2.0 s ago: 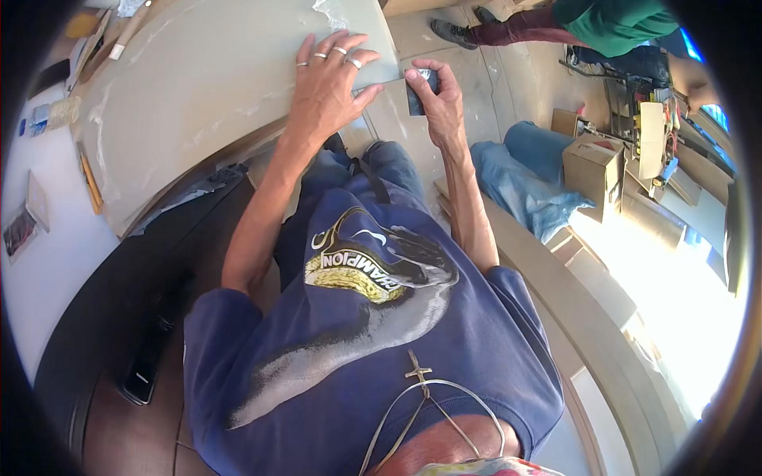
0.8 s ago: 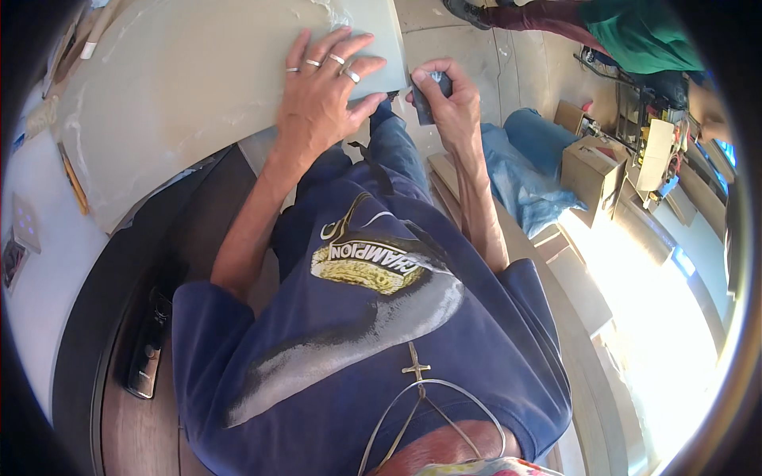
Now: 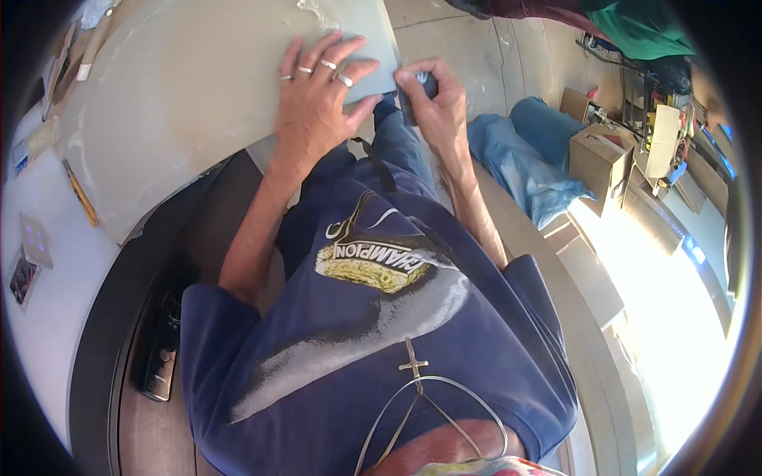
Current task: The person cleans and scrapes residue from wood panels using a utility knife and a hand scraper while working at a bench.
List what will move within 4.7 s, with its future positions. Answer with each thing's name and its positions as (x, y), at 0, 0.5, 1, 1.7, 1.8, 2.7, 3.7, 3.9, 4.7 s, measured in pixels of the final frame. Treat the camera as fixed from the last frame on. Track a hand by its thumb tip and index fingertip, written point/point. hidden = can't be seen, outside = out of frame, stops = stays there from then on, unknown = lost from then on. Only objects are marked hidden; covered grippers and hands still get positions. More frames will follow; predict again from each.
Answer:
large beige laminated panel: (217, 77) (217, 77) (217, 77) (217, 77) (217, 77) (217, 77) (253, 60) (249, 56) (261, 73)
dark folded sandpaper: (414, 99) (449, 133) (452, 111) outside outside stops
long metal file with pale handle: (107, 17) (107, 17) (107, 17) (107, 17) (107, 17) hidden (503, 91) (484, 86) (473, 92)
left hand: (371, 101)/(376, 70) (380, 98)/(392, 71) (387, 106)/(422, 98) (252, 32)/(261, 9) (156, 31)/(149, 12) (116, 25)/(107, 21) (232, 52)/(217, 48) (212, 58)/(196, 58) (212, 57)/(197, 57)
right hand: (401, 80)/(404, 82) (435, 121)/(436, 123) (449, 91)/(448, 90) unknown

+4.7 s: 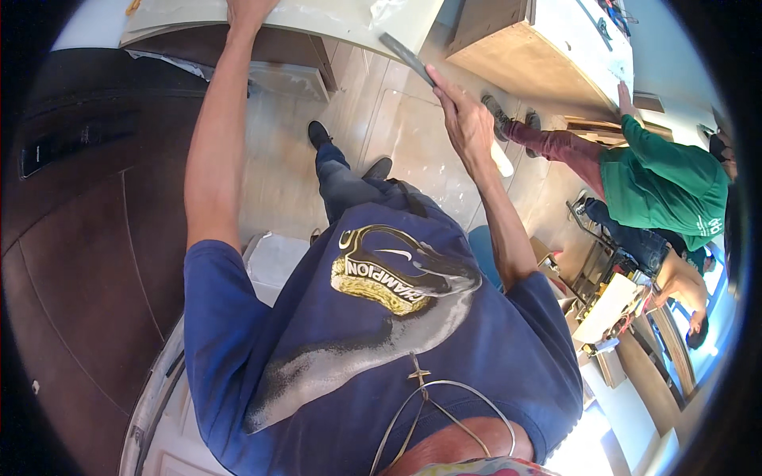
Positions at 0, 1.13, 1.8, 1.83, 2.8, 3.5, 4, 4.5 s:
large beige laminated panel: (292, 10) (296, 9) (294, 6) (293, 4) outside outside outside outside
long metal file with pale handle: (446, 95) (439, 72) (439, 76) (441, 81) (439, 78) (390, 40) (286, 166) (285, 159)
right hand: (434, 91)/(428, 69) (427, 72)/(416, 51) (424, 73)/(410, 54) (425, 74)/(412, 55) (421, 74)/(412, 53) (370, 49)/(370, 23) (269, 176)/(270, 166) (259, 169)/(265, 164)

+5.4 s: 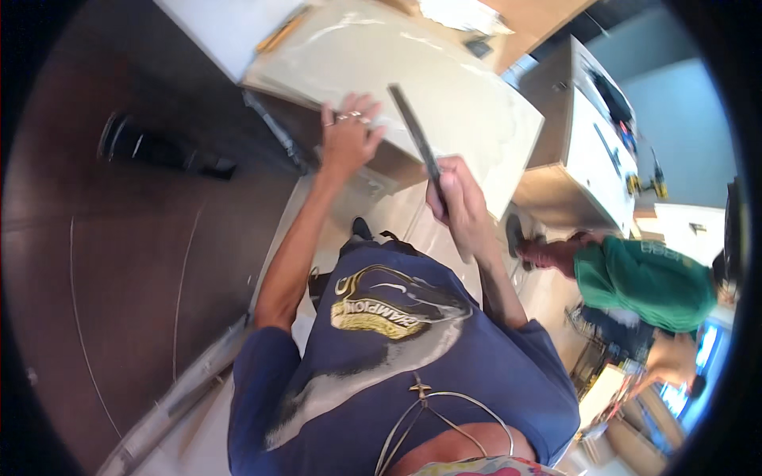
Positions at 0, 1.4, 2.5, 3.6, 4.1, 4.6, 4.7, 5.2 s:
large beige laminated panel: (399, 95) (408, 97) (408, 97) (408, 97) (417, 99) (421, 86) (426, 90) (443, 58)
long metal file with pale handle: (433, 173) (425, 17) stops
left hand: (380, 131)/(378, 104) (445, 99)/(449, 70) (343, 38)/(344, 24) (400, 161)/(420, 148) (434, 177)/(464, 173) (426, 158)/(464, 160) (431, 155)/(462, 159) (493, 119)/(527, 120)
right hand: (444, 173)/(426, 174) (420, 49)/(410, 62) (399, 106)/(390, 109) (496, 227)/(489, 220) (487, 206)/(477, 200) (489, 208)/(478, 210) (488, 209)/(475, 214) (551, 197)/(574, 151)

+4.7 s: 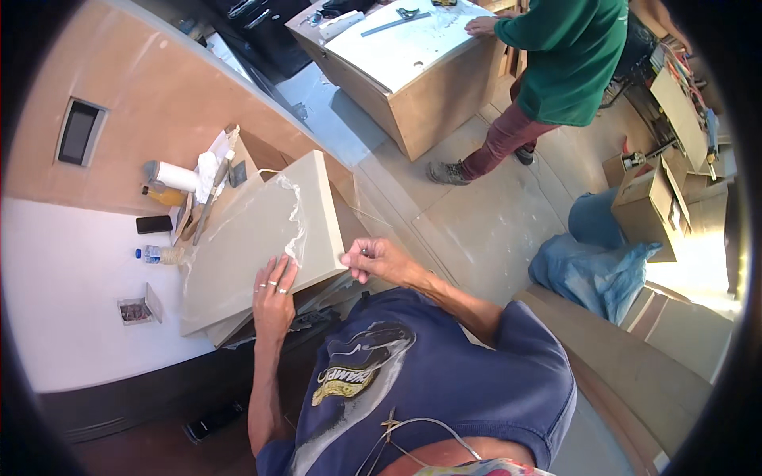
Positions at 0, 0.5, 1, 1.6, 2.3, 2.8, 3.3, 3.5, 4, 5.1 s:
large beige laminated panel: (256, 244) (220, 238) (227, 244) (221, 188) (223, 194) (237, 244) (279, 261) (273, 257) (268, 258) (265, 269)
yellow utility knife: (194, 303) (194, 303) (194, 303) (194, 303) (194, 303) (194, 303) (194, 303) (194, 303) (194, 303) (205, 288)
left hand: (284, 287)/(294, 264) (251, 241)/(252, 212) (264, 246)/(266, 220) (214, 152)/(215, 119) (211, 168)/(211, 136) (236, 266)/(231, 234) (316, 308)/(319, 284) (311, 300)/(311, 274) (304, 283)/(297, 271) (206, 291)/(205, 288)
right hand: (343, 258)/(350, 267) (307, 225)/(282, 164) (306, 210)/(308, 184) (293, 114)/(290, 100) (262, 112)/(260, 101) (324, 192)/(320, 169) (375, 241)/(377, 216) (364, 232)/(366, 209) (361, 218)/(366, 194) (306, 244)/(310, 237)

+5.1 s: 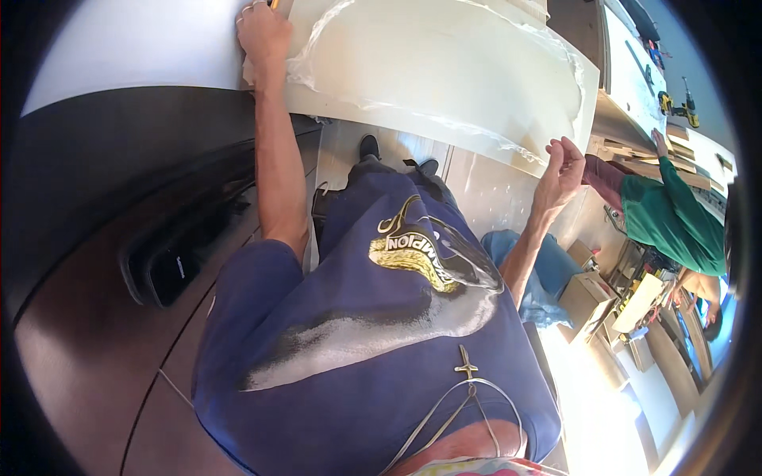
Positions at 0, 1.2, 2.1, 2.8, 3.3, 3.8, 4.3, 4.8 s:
large beige laminated panel: (435, 71) (435, 71) (398, 63) (421, 86) (414, 92) stops
yellow utility knife: (273, 5) (521, 149) (493, 171) (507, 191) (508, 194) (498, 204) (502, 195) (508, 191)
left hand: (277, 9)/(273, 4) (481, 76)/(498, 71) (504, 107)/(511, 107) (539, 19)/(534, 12) (535, 25)/(518, 10) (532, 27)/(518, 11) (530, 23)/(513, 8) (535, 26)/(521, 14)
right hand: (558, 145)/(559, 140) (512, 154)/(486, 142) (477, 185)/(496, 171) (499, 204)/(515, 188) (503, 201)/(513, 188) (497, 195)/(492, 193) (492, 201)/(508, 189) (495, 204)/(522, 183)

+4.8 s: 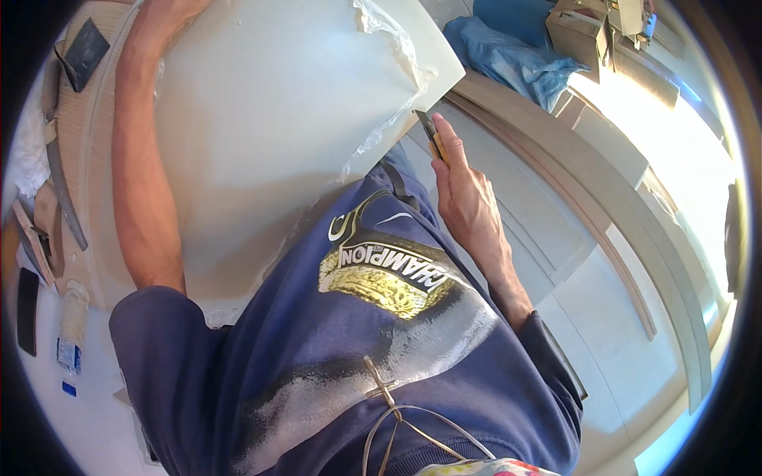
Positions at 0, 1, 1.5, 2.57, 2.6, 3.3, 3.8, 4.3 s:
large beige laminated panel: (268, 125) (271, 130) (274, 136) (273, 142) (274, 140) (277, 137) stops
yellow utility knife: (438, 146) (437, 144) (440, 134) (453, 157) (452, 158) (444, 153) (447, 160) (449, 158)
right hand: (437, 165)/(443, 117) (440, 165)/(439, 120) (471, 160)/(440, 106) (443, 164)/(433, 132) (442, 163)/(431, 132) (446, 172)/(445, 126) (442, 173)/(439, 134) (444, 168)/(442, 127)

